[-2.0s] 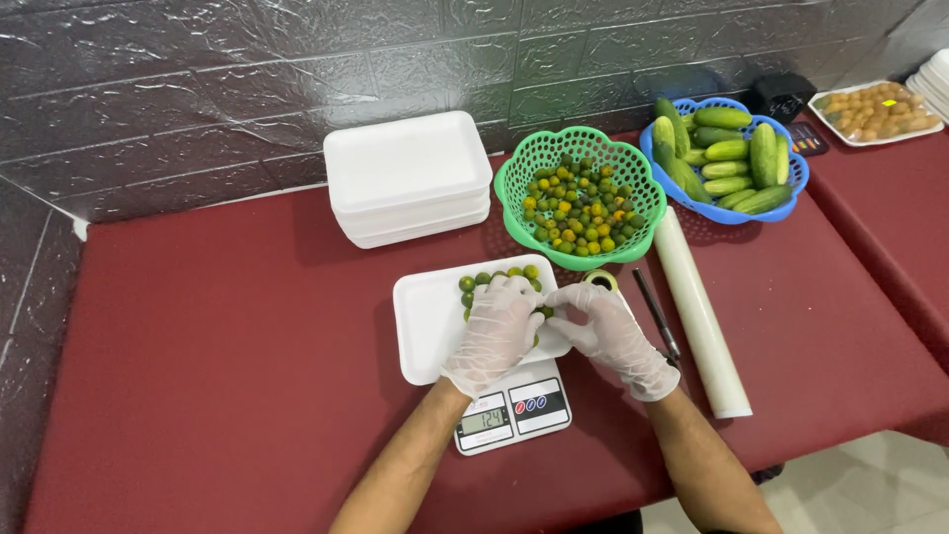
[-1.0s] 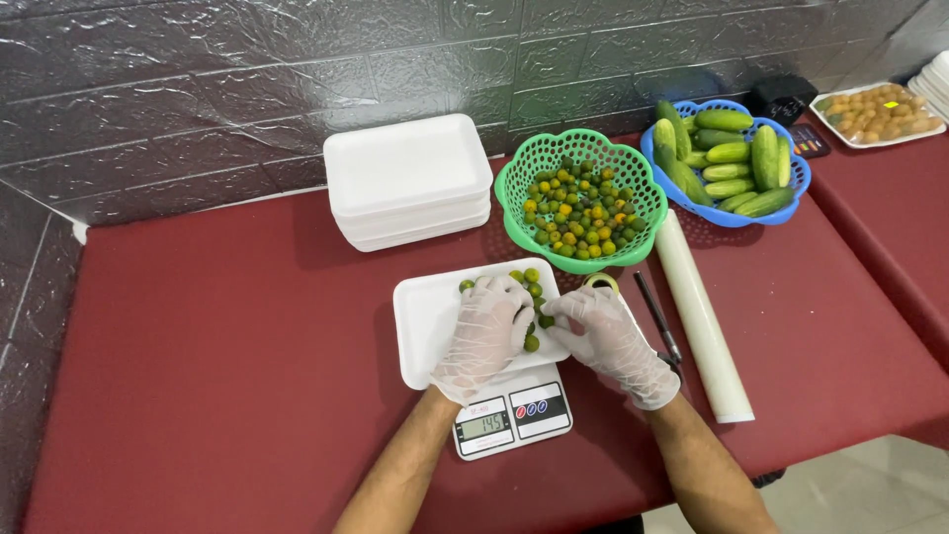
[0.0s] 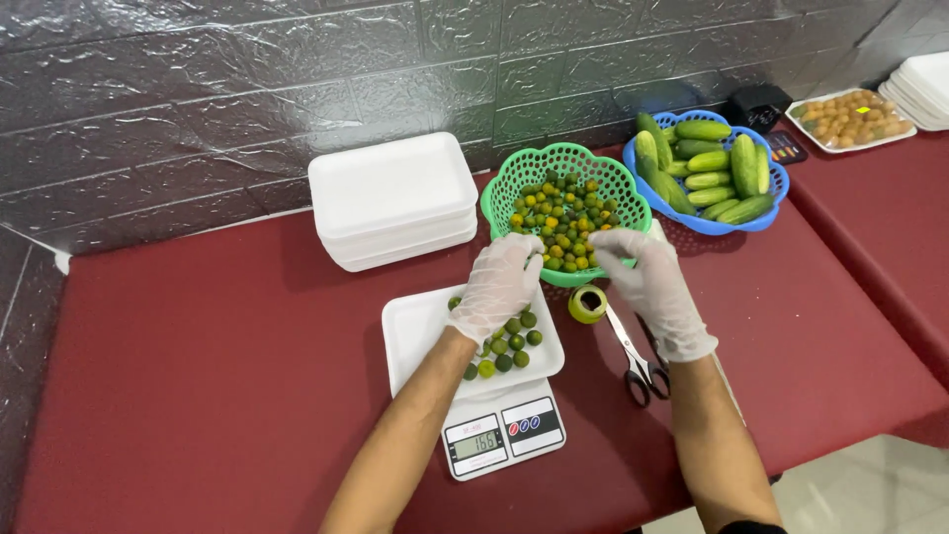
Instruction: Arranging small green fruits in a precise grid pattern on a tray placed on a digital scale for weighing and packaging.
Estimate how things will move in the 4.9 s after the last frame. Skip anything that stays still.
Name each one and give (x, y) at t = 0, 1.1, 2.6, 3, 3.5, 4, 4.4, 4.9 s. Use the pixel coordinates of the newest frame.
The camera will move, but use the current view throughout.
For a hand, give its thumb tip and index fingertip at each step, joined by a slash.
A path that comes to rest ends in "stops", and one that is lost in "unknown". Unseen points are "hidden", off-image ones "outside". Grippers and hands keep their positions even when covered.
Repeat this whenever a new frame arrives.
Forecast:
small orange citrus fruit with dark spot: hidden hidden (541, 318) (536, 340) (540, 351) stops
left hand: (542, 257)/(543, 254) (534, 230)/(541, 213) (544, 328)/(542, 308) (537, 349)/(535, 335) (538, 365)/(531, 352) (537, 370)/(531, 360) (533, 369)/(530, 356) (516, 340)/(512, 334)
right hand: (589, 257)/(585, 240) (549, 216)/(544, 209) (537, 335)/(536, 307) (539, 352)/(535, 332) (545, 368)/(538, 348) (541, 369)/(541, 358) stops

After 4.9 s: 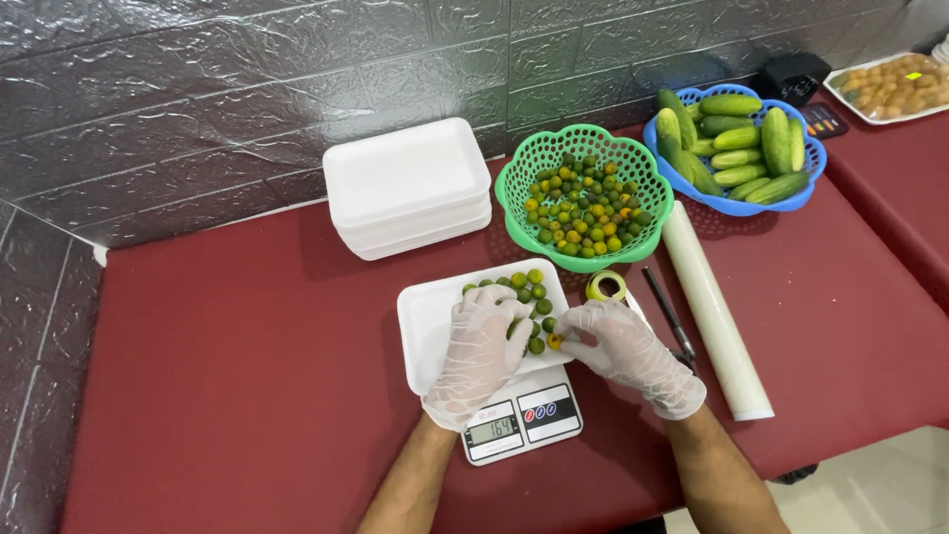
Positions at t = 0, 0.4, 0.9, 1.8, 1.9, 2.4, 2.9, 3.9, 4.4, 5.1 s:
left hand: (530, 325)/(526, 319) (509, 313)/(506, 309) (488, 305)/(485, 303) (473, 301)/(473, 294) (463, 309)/(468, 298) (472, 336)/(471, 320) (472, 337)/(468, 331) (537, 200)/(534, 171) (538, 199)/(539, 180) (479, 265)/(483, 244)
right hand: (559, 351)/(561, 338) (558, 352)/(559, 337) (558, 352)/(559, 336) (559, 346)/(555, 324) (560, 343)/(558, 321) (566, 319)/(561, 303) (589, 285)/(585, 271) (565, 192)/(554, 174) (579, 203)/(576, 190) (477, 261)/(477, 236)

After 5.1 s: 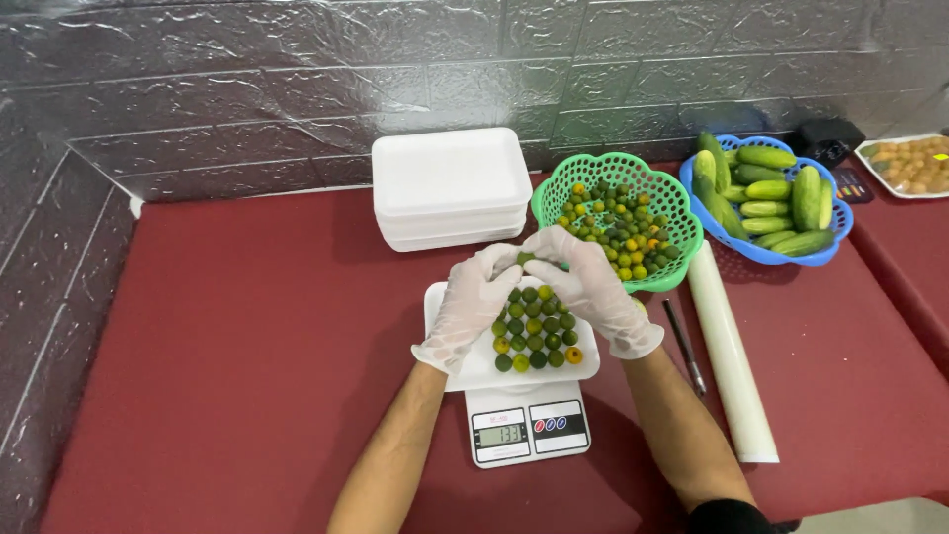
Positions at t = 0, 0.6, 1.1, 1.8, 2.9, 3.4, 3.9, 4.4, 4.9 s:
small green citrus fruit: (525, 260) (481, 293) stops
small yellow citrus fruit: hidden hidden hidden hidden (571, 215) (552, 236) (494, 283) (483, 312) (483, 313)
left hand: (519, 270)/(524, 251) (481, 306)/(482, 287) (479, 310)/(479, 293) (478, 311)/(473, 294) (555, 232)/(562, 218) (553, 253)/(558, 223) (496, 297)/(495, 272) (488, 328)/(483, 308) (483, 327)/(479, 309)
right hand: (517, 267)/(520, 242) (489, 301)/(491, 287) (494, 290)/(496, 284) (564, 239)/(546, 226) (576, 221)/(573, 209) (560, 249)/(553, 226) (500, 293)/(497, 274) (484, 306)/(496, 307) (498, 286)/(506, 288)

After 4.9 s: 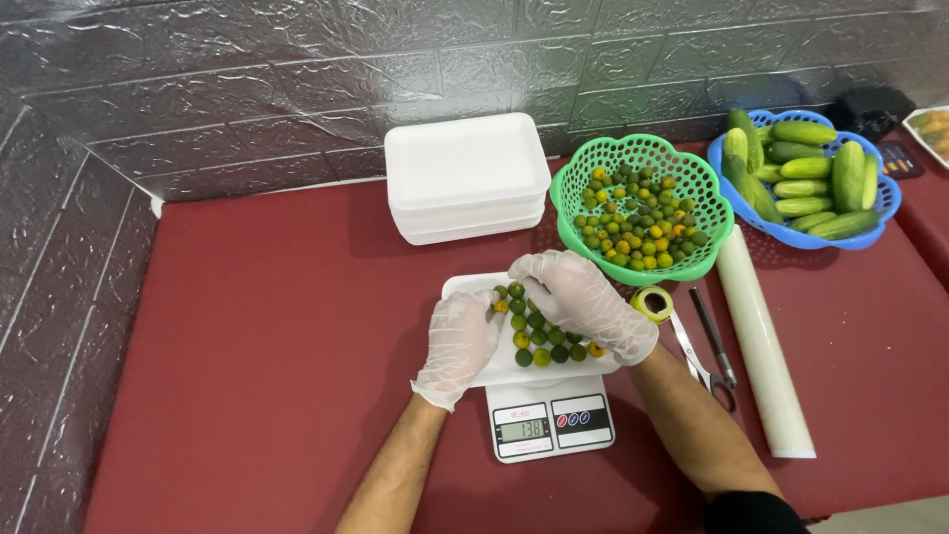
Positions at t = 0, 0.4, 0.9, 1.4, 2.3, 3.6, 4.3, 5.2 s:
left hand: (502, 320)/(497, 302) (498, 320)/(493, 302) (489, 321)/(486, 306) (484, 305)/(480, 298) (603, 236)/(606, 234) (511, 323)/(509, 299) (502, 339)/(497, 322) (495, 336)/(489, 323)
right hand: (517, 280)/(525, 281) (529, 268)/(525, 265) (581, 234)/(568, 225) (636, 202)/(628, 187) (631, 254)/(617, 243) (511, 308)/(505, 299) (502, 323)/(515, 319) (556, 257)/(542, 255)

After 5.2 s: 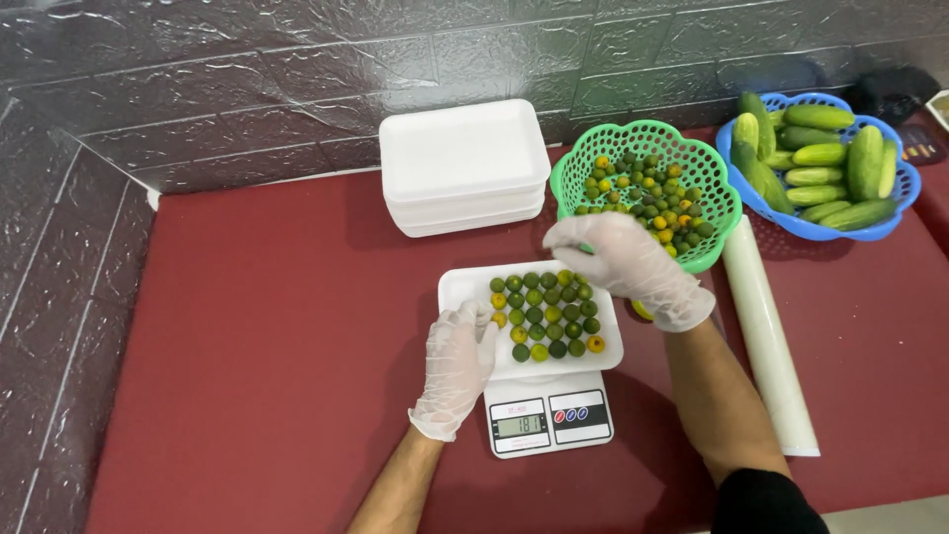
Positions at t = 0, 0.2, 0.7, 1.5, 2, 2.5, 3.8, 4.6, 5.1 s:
small yellow-green citrus fruit: hidden hidden hidden hidden (592, 215) (521, 284) (503, 334) stops
left hand: (493, 329)/(487, 316) (489, 329)/(486, 316) (513, 277)/(509, 262) (599, 222)/(599, 216) (588, 223)/(589, 208) (522, 301)/(523, 277) (496, 351)/(491, 326) (497, 348)/(497, 317) (492, 338)/(487, 312)
right hand: (554, 249)/(540, 247) (635, 200)/(629, 184) (614, 227)/(624, 213) (611, 226)/(614, 221) (586, 232)/(591, 204) (525, 296)/(520, 277) (507, 326)/(525, 323) (512, 321)/(524, 316) (555, 270)/(544, 268)

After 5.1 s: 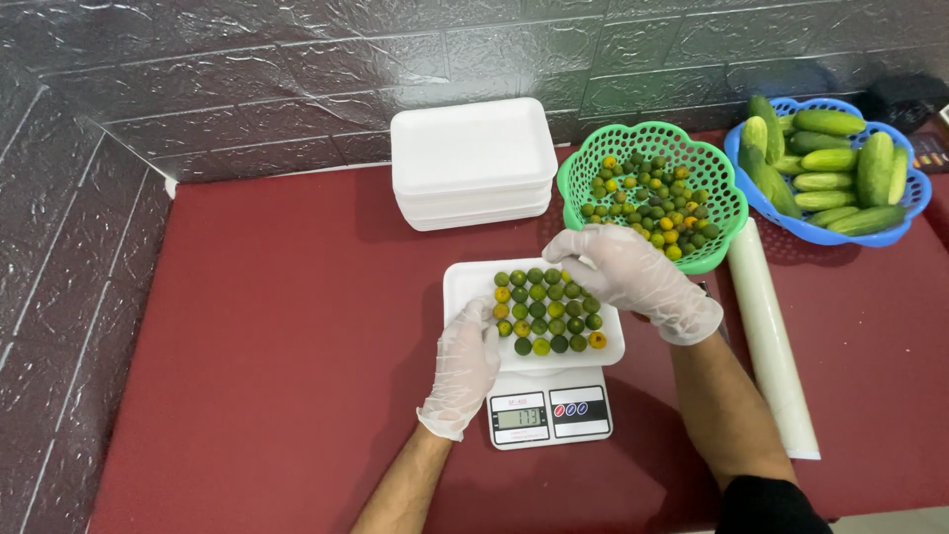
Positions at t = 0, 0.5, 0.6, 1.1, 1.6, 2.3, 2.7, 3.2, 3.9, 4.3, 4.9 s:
small green citrus fruit: hidden hidden hidden hidden (595, 211) (517, 286) (504, 322) (505, 343) stops
left hand: (495, 329)/(491, 304) (485, 320)/(484, 298) (482, 312)/(482, 290) (560, 262)/(561, 239) (575, 236)/(581, 218) (522, 294)/(527, 271) (503, 339)/(500, 314) (504, 359)/(500, 338) (503, 362)/(498, 342) (500, 363)/(494, 346) (496, 354)/(490, 343)
right hand: (559, 263)/(548, 261) (643, 201)/(629, 188) (627, 215)/(612, 203) (602, 242)/(598, 226) (601, 223)/(594, 200) (519, 298)/(517, 281) (514, 331)/(510, 313) (513, 344)/(524, 338) (513, 347)/(524, 339) (517, 342)/(523, 333) (591, 264)/(571, 260)

